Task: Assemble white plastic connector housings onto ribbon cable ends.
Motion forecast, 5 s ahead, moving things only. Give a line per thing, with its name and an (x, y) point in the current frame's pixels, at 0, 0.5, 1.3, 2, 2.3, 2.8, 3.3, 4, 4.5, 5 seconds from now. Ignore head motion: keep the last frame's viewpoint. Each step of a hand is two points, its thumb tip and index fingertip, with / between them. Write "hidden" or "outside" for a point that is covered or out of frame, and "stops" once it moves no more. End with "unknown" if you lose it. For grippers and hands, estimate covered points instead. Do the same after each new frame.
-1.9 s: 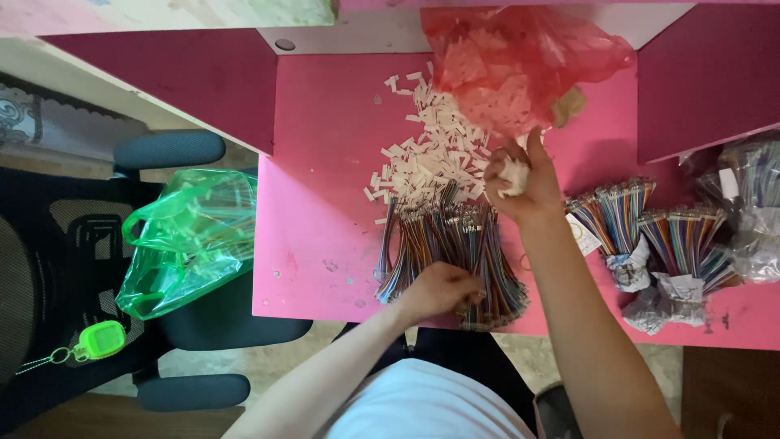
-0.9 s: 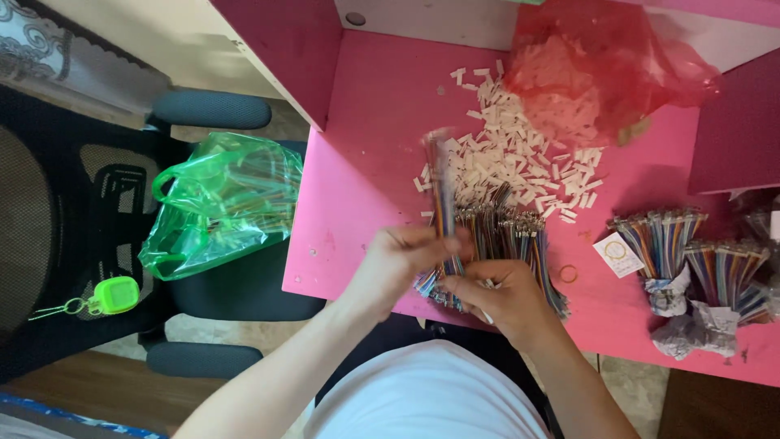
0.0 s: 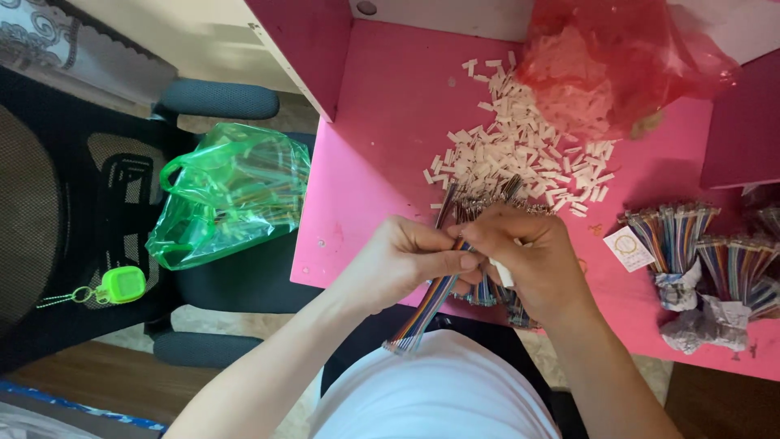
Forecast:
handful of white connector housings: (501, 271) (494, 266) (493, 271) (492, 258) (496, 264) (492, 269) (497, 280) (513, 271) stops
multicolored ribbon cable: (433, 296) (427, 294) (418, 293) (408, 272) (412, 275) (412, 274) (414, 277) (410, 278) (399, 284) (399, 281)
left hand: (469, 258)/(477, 261) (468, 254)/(475, 261) (466, 250)/(471, 261) (450, 236)/(461, 242) (448, 243)/(459, 251) (448, 246)/(459, 252) (454, 248)/(468, 250) (460, 263)/(471, 267) (454, 273)/(452, 288) (456, 271)/(454, 284)
right hand: (477, 226)/(466, 235) (477, 222)/(461, 234) (473, 232)/(464, 240) (487, 216)/(456, 220) (481, 228)/(454, 211) (479, 240)/(453, 229) (478, 249)/(454, 238) (485, 257)/(466, 243) (490, 267)/(476, 256) (489, 268)/(475, 257)

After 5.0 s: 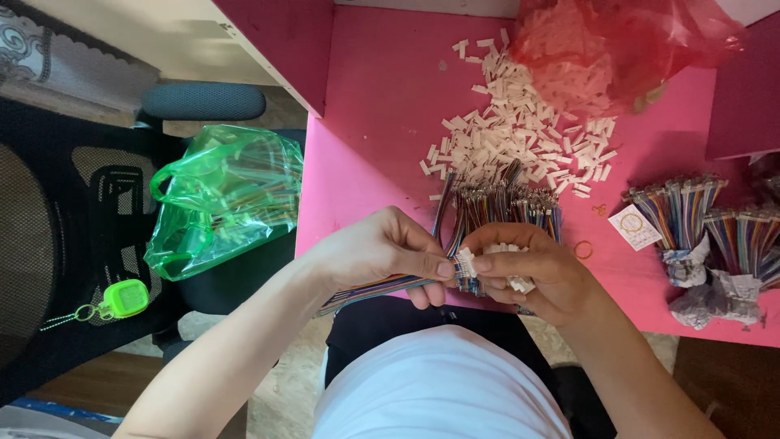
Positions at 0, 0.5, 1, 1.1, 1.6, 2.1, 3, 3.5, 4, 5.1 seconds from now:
handful of white connector housings: (513, 267) (508, 256) (488, 259) (495, 253) (494, 251) (533, 246) (475, 301) (480, 292) (491, 278) (484, 284)
multicolored ribbon cable: (390, 284) (387, 283) (382, 284) (382, 283) (395, 264) (379, 223) (371, 214) stops
multicolored ribbon cable: hidden hidden hidden hidden hidden hidden (426, 208) (413, 195) (410, 190) (418, 217)
left hand: (448, 270)/(448, 282) (448, 269)/(441, 280) (443, 272)/(430, 284) (441, 269)/(433, 280) (443, 259)/(433, 272) (404, 209)/(405, 218) (377, 248)/(384, 253) (434, 231)/(445, 233) (452, 238)/(463, 234) (400, 164)/(421, 166)
right hand: (483, 262)/(469, 251) (477, 262)/(466, 250) (457, 268)/(456, 260) (459, 269)/(458, 261) (460, 261)/(459, 253) (511, 212)/(508, 216) (442, 271)/(422, 270) (462, 255)/(455, 274) (460, 254)/(455, 259) (447, 285)/(458, 302)

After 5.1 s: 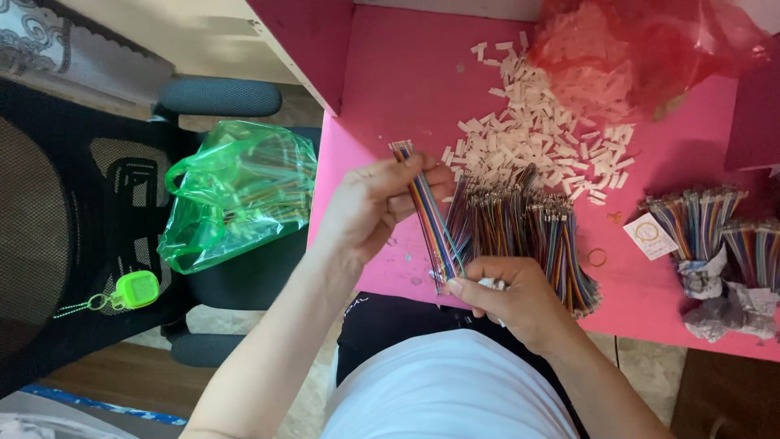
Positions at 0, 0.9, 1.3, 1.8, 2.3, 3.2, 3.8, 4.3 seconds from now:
handful of white connector housings: (492, 287) (525, 257) (522, 264) (516, 266) (508, 254) (528, 289) (535, 290) (531, 279)
multicolored ribbon cable: (428, 217) (433, 293) (430, 290) (427, 291) (423, 274) (399, 296) (399, 293) (397, 288)
left hand: (412, 163)/(434, 166) (479, 242)/(487, 251) (473, 246)/(483, 247) (470, 244)/(480, 248) (466, 225)/(477, 234) (460, 273)/(465, 281) (462, 279)/(461, 288) (460, 276)/(458, 285)
right hand: (454, 286)/(466, 304) (496, 210)/(474, 225) (491, 214)/(482, 235) (490, 218)/(482, 244) (498, 202)/(491, 232) (496, 264)/(480, 254) stops

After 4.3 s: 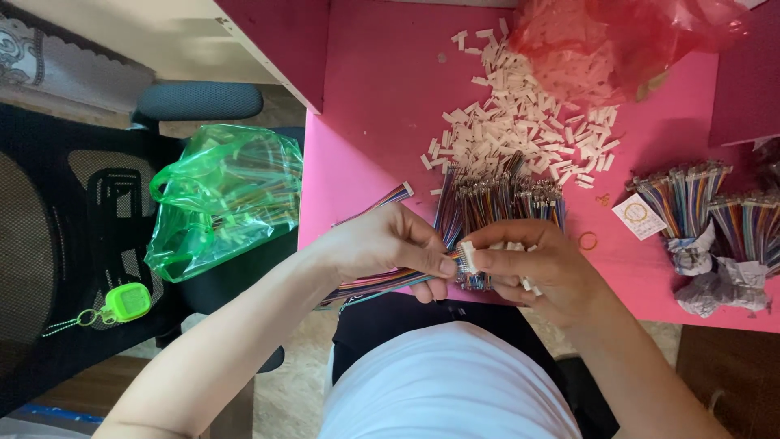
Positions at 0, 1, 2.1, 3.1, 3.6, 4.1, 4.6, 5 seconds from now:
handful of white connector housings: (522, 268) (511, 255) (501, 261) (519, 274) (501, 284) (528, 289) (526, 259) (529, 260)
multicolored ribbon cable: (388, 284) (401, 274) (407, 260) (371, 215) stops
multicolored ribbon cable: hidden hidden hidden (479, 228) (443, 201) (432, 257) (435, 294) (438, 289)
left hand: (449, 269)/(448, 277) (456, 251)/(455, 264) (448, 250)/(438, 265) (462, 263)/(467, 249) (452, 267)/(469, 256) (431, 203)/(450, 201) (474, 251)/(485, 257) (473, 248)/(483, 255)
right hand: (485, 258)/(470, 246) (472, 243)/(467, 238) (468, 242)/(461, 236) (496, 244)/(485, 268) (465, 274)/(460, 284) (496, 263)/(478, 267) (499, 212)/(503, 249) (508, 209)/(518, 257)

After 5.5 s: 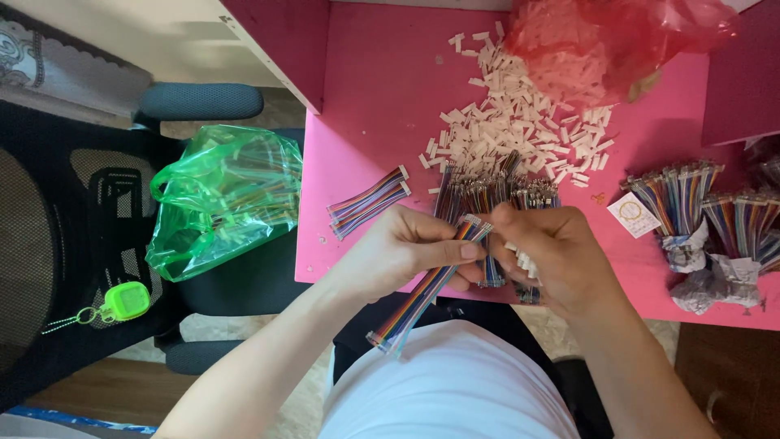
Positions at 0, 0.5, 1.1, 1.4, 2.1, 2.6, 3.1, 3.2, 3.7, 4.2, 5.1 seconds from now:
handful of white connector housings: (523, 260) (517, 248) (510, 268) (522, 271) (526, 273) (526, 272) (526, 273) (525, 273) (518, 256) (503, 259) (509, 252)
multicolored ribbon cable: (424, 289) (418, 270) (414, 281) (401, 285) (392, 280) (388, 278) (388, 278) (388, 278) (384, 276) (388, 277) (402, 256)
left hand: (469, 248)/(477, 257) (456, 226)/(470, 230) (458, 252)/(470, 252) (457, 259)/(462, 269) (455, 263)/(456, 274) (453, 262)/(451, 275) (454, 265)/(453, 277) (456, 265)/(451, 278) (454, 263)/(450, 271) (454, 261)/(442, 271) (447, 243)/(433, 260)
right hand: (506, 212)/(505, 257) (513, 204)/(470, 202) (490, 229)/(470, 237) (491, 244)/(476, 243) (494, 250)/(480, 243) (493, 251)/(478, 244) (492, 254)/(481, 245) (490, 252)/(476, 244) (480, 251)/(470, 244) (466, 258)/(461, 251) (476, 237)/(467, 230)

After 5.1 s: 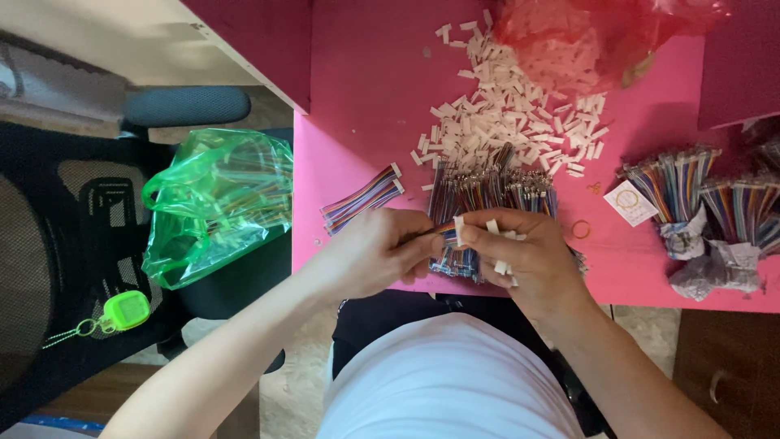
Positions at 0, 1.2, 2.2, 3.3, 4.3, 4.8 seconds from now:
handful of white connector housings: (503, 246) (503, 309) (498, 288) (508, 255) (507, 260) (512, 286)
multicolored ribbon cable: (396, 254) (352, 204) stops
multicolored ribbon cable: hidden (426, 221) (440, 189) (417, 286) (412, 291) (398, 289)
left hand: (440, 239)/(427, 257) (433, 277)/(447, 276) (451, 254)/(468, 257) (466, 239)/(471, 246) (461, 262)/(469, 270) (452, 266)/(463, 274)
right hand: (470, 232)/(461, 225) (455, 282)/(465, 302) (466, 250)/(472, 272) (482, 203)/(475, 233) (486, 226)/(466, 225) (479, 257)/(460, 251)

